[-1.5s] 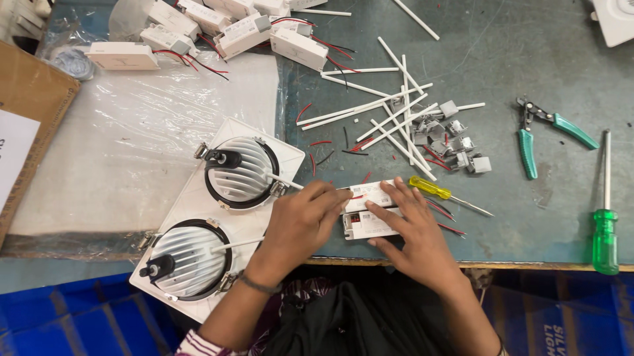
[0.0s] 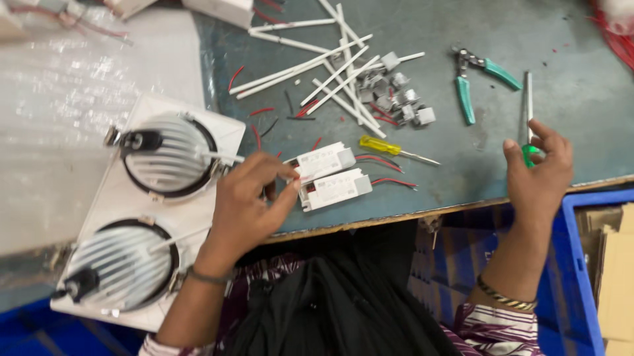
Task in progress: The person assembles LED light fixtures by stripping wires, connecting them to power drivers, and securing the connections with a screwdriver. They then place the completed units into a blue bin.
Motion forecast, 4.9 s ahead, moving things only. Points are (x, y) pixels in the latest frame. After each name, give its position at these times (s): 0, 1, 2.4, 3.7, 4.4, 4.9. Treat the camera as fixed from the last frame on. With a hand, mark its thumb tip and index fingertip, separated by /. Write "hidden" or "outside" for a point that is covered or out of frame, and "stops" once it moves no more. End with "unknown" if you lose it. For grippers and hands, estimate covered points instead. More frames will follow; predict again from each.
yellow-handled screwdriver: (392, 149) (392, 137) (375, 131) (332, 166) stops
white LED driver box: (335, 189) (335, 189) (335, 189) (329, 185) (327, 180) (324, 180)
white light fixture cable: (228, 157) (237, 137) (248, 139) (247, 143) (248, 151) (249, 153)
left hand: (296, 183)/(292, 176) (286, 167)/(286, 161) (296, 169)/(293, 161) (298, 173)/(293, 163) (298, 185)/(290, 175) (299, 186)/(292, 175)
right hand: (503, 143)/(526, 120) (396, 144)/(389, 126) (392, 129)/(434, 96) (322, 215)/(321, 147) (330, 216)/(317, 148) (329, 217)/(318, 149)

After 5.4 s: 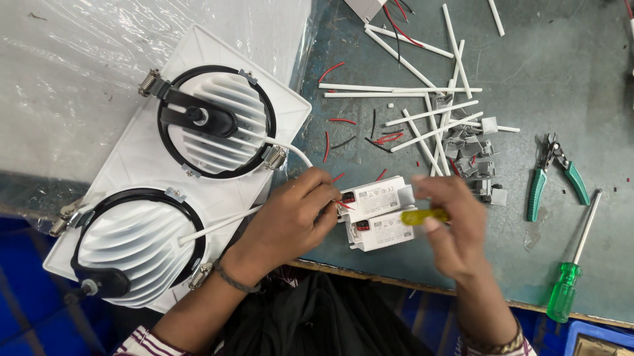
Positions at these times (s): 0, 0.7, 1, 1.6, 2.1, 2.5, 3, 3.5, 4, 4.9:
yellow-handled screwdriver: (424, 217) (440, 192) (422, 190) (411, 193) (402, 186) (432, 164) (425, 178) (430, 174) (426, 174) (418, 174)
white light fixture cable: (299, 152) (313, 153) (318, 150) (322, 151) (316, 152) (317, 152) (312, 163) stops
left hand: (334, 208)/(334, 200) (340, 207)/(337, 203) (340, 205)/(338, 202) (342, 205)/(338, 203) (343, 200)/(340, 197) (347, 200)/(345, 198) (347, 213)/(345, 205) (351, 209)/(340, 204) (354, 214)/(346, 209) (340, 212)/(333, 205)
right hand: (426, 218)/(419, 177) (427, 194)/(478, 182) (412, 194)/(458, 180) (401, 195)/(435, 180) (391, 189)/(423, 171) (424, 168)/(474, 135) (451, 153)/(462, 130) (446, 153)/(461, 128) (441, 151)/(457, 127) (431, 151)/(449, 125)

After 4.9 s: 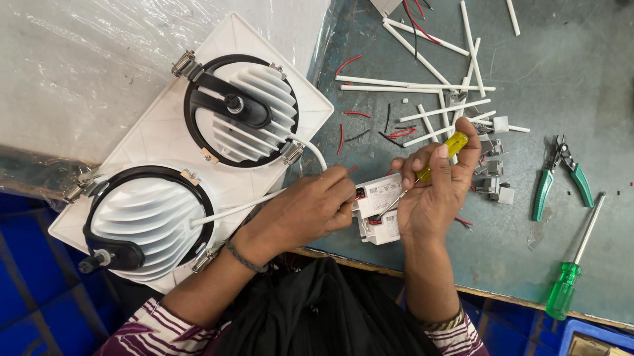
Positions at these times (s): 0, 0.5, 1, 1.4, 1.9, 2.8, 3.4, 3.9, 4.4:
yellow-handled screwdriver: (428, 170) (428, 169) (495, 215) (472, 210) (450, 201) (437, 191) (442, 174) (418, 176) (419, 140)
white LED driver box: (381, 194) (383, 193) (392, 186) (392, 186) (392, 186) (392, 186) (392, 186) (384, 180) (397, 111)
white light fixture cable: (242, 206) (242, 206) (242, 206) (242, 206) (242, 206) (242, 206) (242, 206) (234, 193) (214, 212)
left hand: (349, 205)/(342, 197) (357, 206)/(347, 195) (356, 199)/(353, 189) (358, 203)/(352, 202) (356, 203)/(350, 205) (355, 201)/(357, 194) (354, 204)/(362, 192) (286, 195)/(292, 167) (310, 204)/(313, 192)
right hand: (442, 148)/(461, 122) (443, 149)/(461, 122) (500, 211)/(557, 208) (455, 211)/(529, 209) (434, 199)/(497, 192) (418, 190)/(457, 182) (433, 186)/(478, 172) (409, 188)/(383, 155) (384, 144)/(384, 122)

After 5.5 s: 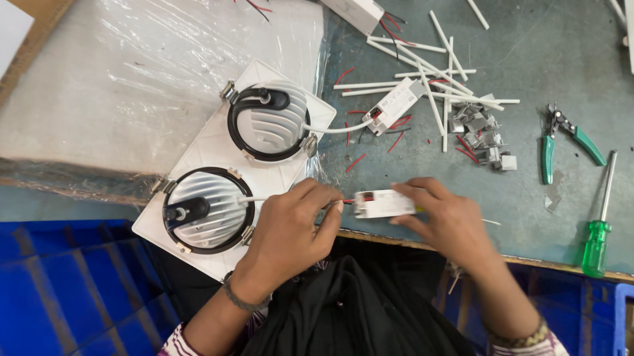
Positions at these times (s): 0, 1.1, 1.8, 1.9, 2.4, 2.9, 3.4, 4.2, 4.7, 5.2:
yellow-handled screwdriver: (424, 210) (446, 202) (385, 196) (383, 195) (400, 192) (418, 188) (420, 190) (423, 192) (456, 185) (412, 219)
white LED driver box: (387, 204) (357, 192) (357, 192) (357, 192) (357, 192) (357, 192) (368, 197) stops
white light fixture cable: (258, 199) (259, 197) (264, 197) (263, 196) (268, 196) (273, 194) (283, 180) stops
left hand: (336, 206)/(338, 200) (332, 198)/(331, 192) (343, 205)/(342, 199) (342, 200)/(339, 196) (329, 200)/(324, 196) (336, 197)/(334, 190) (344, 202)/(342, 197) (334, 206)/(332, 201) stops
right hand: (395, 220)/(396, 185) (408, 205)/(414, 174) (360, 203)/(362, 203) (357, 201)/(360, 202) (383, 183)/(381, 179) (392, 214)/(391, 166) (385, 216)/(378, 178) (397, 216)/(401, 163) (452, 195)/(461, 145) (413, 224)/(431, 198)

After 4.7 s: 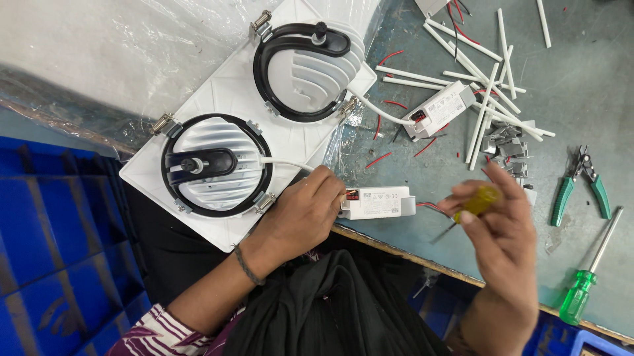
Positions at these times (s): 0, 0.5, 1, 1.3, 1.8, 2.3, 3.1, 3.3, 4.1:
yellow-handled screwdriver: (472, 209) (418, 234) (426, 205) (419, 207) (417, 208) (417, 204) (468, 206) (413, 187) (381, 203)
white LED driver box: (378, 203) (378, 203) (378, 203) (378, 203) (378, 203) (378, 203) (378, 203) (373, 203) (364, 213)
right hand: (463, 218)/(491, 169) (417, 238)/(446, 218) (422, 205)/(473, 194) (416, 209)/(453, 195) (413, 212)/(447, 201) (412, 203)/(442, 199) (455, 185)/(477, 165) (389, 182)/(402, 165) (364, 201)/(362, 184)

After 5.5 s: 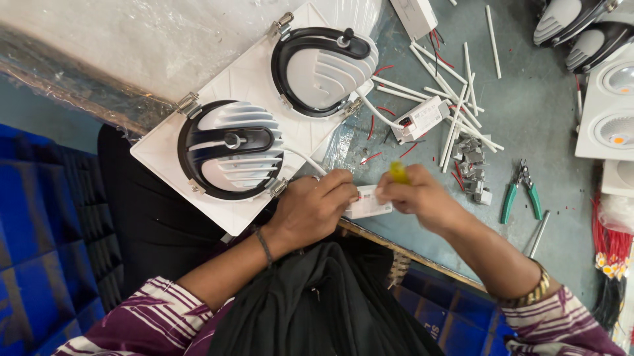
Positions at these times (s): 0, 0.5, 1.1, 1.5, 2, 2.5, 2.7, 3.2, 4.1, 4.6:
yellow-handled screwdriver: (398, 174) (397, 218) (406, 181) (394, 217) (381, 194) (377, 221) (370, 216) (368, 213) stops
white LED driver box: (371, 202) (370, 204) (374, 202) (372, 206) (367, 204) (361, 205) (357, 202) stops
white light fixture cable: (305, 157) (306, 156) (306, 155) (305, 154) (297, 157) (285, 158) (281, 161) (280, 166) (284, 164) (286, 164)
left hand: (351, 201)/(352, 196) (358, 194)/(354, 192) (356, 197)/(354, 193) (360, 192)/(355, 192) (350, 197)/(348, 192) (341, 198)/(335, 195) (335, 204)/(329, 199) (328, 214)/(323, 209) (325, 206)/(326, 199) (326, 205)/(324, 200)
right hand: (377, 194)/(379, 197) (387, 200)/(368, 189) (379, 194)/(381, 200) (382, 201)/(368, 190) (365, 196)/(366, 196) (357, 223)/(355, 186) (365, 218)/(349, 185) stops

